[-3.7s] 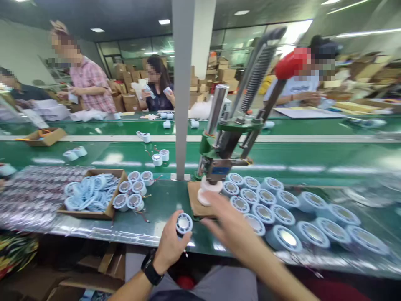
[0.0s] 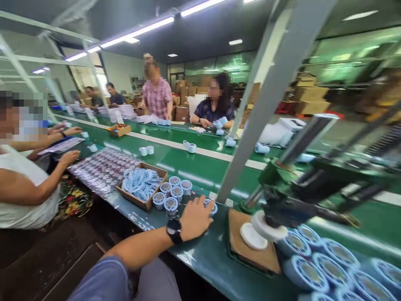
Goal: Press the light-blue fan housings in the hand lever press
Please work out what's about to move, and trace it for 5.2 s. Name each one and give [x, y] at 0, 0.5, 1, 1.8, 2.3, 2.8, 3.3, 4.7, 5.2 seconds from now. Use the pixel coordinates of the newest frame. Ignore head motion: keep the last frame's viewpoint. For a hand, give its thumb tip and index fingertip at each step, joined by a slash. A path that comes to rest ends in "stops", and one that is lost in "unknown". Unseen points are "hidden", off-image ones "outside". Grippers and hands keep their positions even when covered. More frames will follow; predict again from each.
light-blue fan housing: [211, 207] [211, 208] [211, 208] [223, 253] [259, 287] [253, 284] [219, 248] [263, 237] [263, 237]
light-blue fan housing: hidden [199, 211] [199, 211] [199, 211] [199, 211] [199, 211] [199, 211] [200, 212] [222, 225]
light-blue plastic ring cover: hidden hidden hidden [170, 179] [212, 241] [218, 235] [228, 246] hidden hidden
left hand: [213, 219]/[215, 203] [155, 169]/[155, 169] [152, 171]/[156, 172] [165, 180]/[168, 175] [207, 247]/[214, 231] [209, 247]/[214, 222] [217, 255]/[222, 227] [202, 214]/[216, 205] [222, 222]/[217, 199]

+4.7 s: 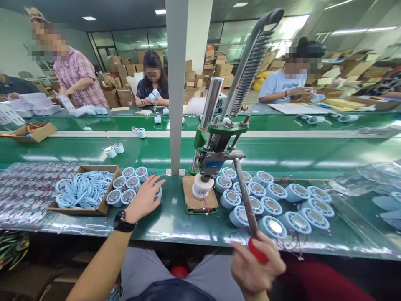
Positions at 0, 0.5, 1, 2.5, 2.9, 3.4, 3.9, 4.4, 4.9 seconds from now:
press lever with red knob: [258, 249] [284, 52] hidden [288, 52] stops
light-blue fan housing: [201, 189] [201, 189] [201, 187] [336, 218] [336, 218] [336, 218] [336, 218] [336, 218] hidden
light-blue fan housing: [157, 192] [176, 194] [175, 196] [173, 190] [177, 211] [177, 213] [176, 213] [174, 213] [180, 199]
light-blue plastic ring cover: hidden hidden hidden [158, 214] [161, 217] [160, 216] [176, 211] [175, 212] [180, 198]
left hand: [157, 194]/[167, 181] [173, 192]/[166, 175] [103, 184]/[104, 180] [156, 222]/[162, 204] [157, 227]/[166, 207] [162, 222]/[165, 203] [172, 220]/[188, 201] [174, 220]/[173, 195] [185, 208]/[182, 191]
right hand: [265, 245]/[252, 247] [278, 74]/[287, 34] [192, 190]/[216, 174] [167, 203]/[165, 189] [176, 217]/[168, 209] [177, 219]/[177, 203] [174, 221]/[178, 202] [178, 221]/[178, 200] [304, 71]/[324, 23]

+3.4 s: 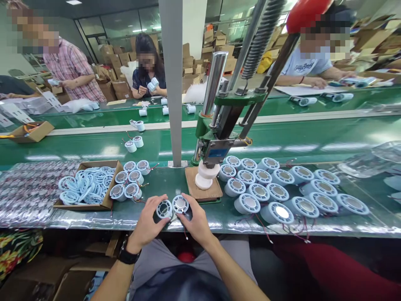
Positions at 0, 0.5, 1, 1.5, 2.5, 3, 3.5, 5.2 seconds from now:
press lever with red knob: [308, 12] [308, 12] [308, 12] [308, 12] [294, 19] [289, 19] [340, 250] [306, 12]
light-blue fan housing: [180, 205] [180, 205] [178, 205] [183, 191] [204, 178] [204, 176] [205, 176] [209, 176]
light-blue plastic ring cover: [164, 209] [179, 204] [178, 204] [183, 189] hidden hidden hidden [208, 177]
left hand: [166, 214]/[168, 196] [176, 212]/[191, 193] [178, 211]/[176, 188] [189, 200]/[185, 182] [215, 182]/[207, 165] [214, 181]/[209, 165] [209, 188]/[200, 161] [168, 186]/[172, 175]
right hand: [181, 211]/[180, 195] [179, 213]/[181, 194] [182, 213]/[181, 192] [338, 24]/outside outside/[280, 4] outside/[279, 2] [341, 64]/[314, 50] [208, 180]/[220, 167]

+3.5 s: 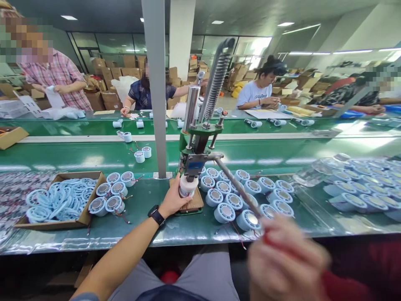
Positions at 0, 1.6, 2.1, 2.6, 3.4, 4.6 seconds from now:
press lever with red knob: [279, 242] [245, 74] stops
light-blue fan housing: [187, 187] [190, 187] [232, 197] [296, 211] stops
light-blue fan housing: hidden hidden [141, 200] [141, 200] [179, 225] [163, 221]
light-blue fan housing: hidden [161, 195] [150, 191] stops
light-blue plastic ring cover: hidden [190, 188] [233, 197] [297, 210] stops
light-blue plastic ring cover: hidden hidden hidden hidden [146, 224] [163, 219]
left hand: [191, 199]/[182, 173] [152, 198]/[156, 187] unknown
right hand: [259, 112]/[246, 101] [188, 191]/[199, 179] unknown

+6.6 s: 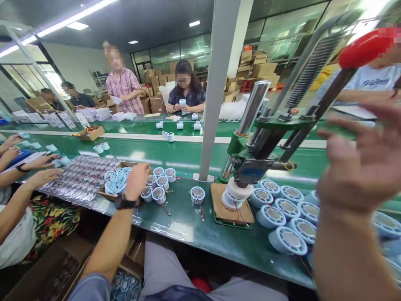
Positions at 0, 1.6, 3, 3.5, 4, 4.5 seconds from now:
press lever with red knob: [368, 48] [368, 48] [368, 48] [363, 41] hidden hidden
light-blue fan housing: [197, 196] [197, 196] [198, 219] [235, 194] stops
light-blue fan housing: [159, 195] [159, 195] [159, 195] [159, 195] [159, 195] [176, 204]
light-blue plastic ring cover: hidden [183, 213] [198, 218] hidden hidden hidden
left hand: [150, 171]/[152, 167] [185, 219]/[185, 207] [201, 222]/[198, 206] [244, 203]/[240, 186] [222, 202]/[215, 178] [180, 217]/[177, 198]

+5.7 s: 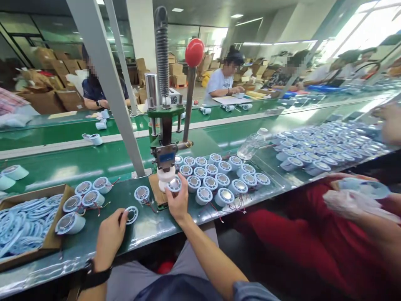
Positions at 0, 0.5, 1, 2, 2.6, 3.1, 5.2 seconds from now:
light-blue fan housing: [175, 185] [263, 192] [251, 177] hidden hidden hidden hidden
light-blue fan housing: [143, 195] [143, 195] [143, 195] [143, 220] [143, 222] [144, 222] [167, 183]
light-blue fan housing: [102, 185] [102, 185] [102, 185] [102, 185] [102, 185] [102, 185] [145, 199]
light-blue plastic ring cover: [175, 183] [263, 191] [251, 175] hidden hidden hidden hidden
light-blue plastic ring cover: [130, 215] [126, 221] [123, 223] [142, 218] [142, 219] [142, 220] hidden
left hand: [125, 214]/[127, 216] [126, 230]/[131, 210] [124, 232]/[128, 212] [141, 227]/[138, 207] [142, 228]/[138, 205] [144, 228]/[139, 209] [134, 210]/[140, 190]
right hand: [167, 190]/[176, 177] [221, 203]/[214, 190] [238, 184]/[238, 166] [141, 226]/[146, 203] [143, 226]/[148, 202] [151, 230]/[141, 210] [184, 111]/[192, 84]

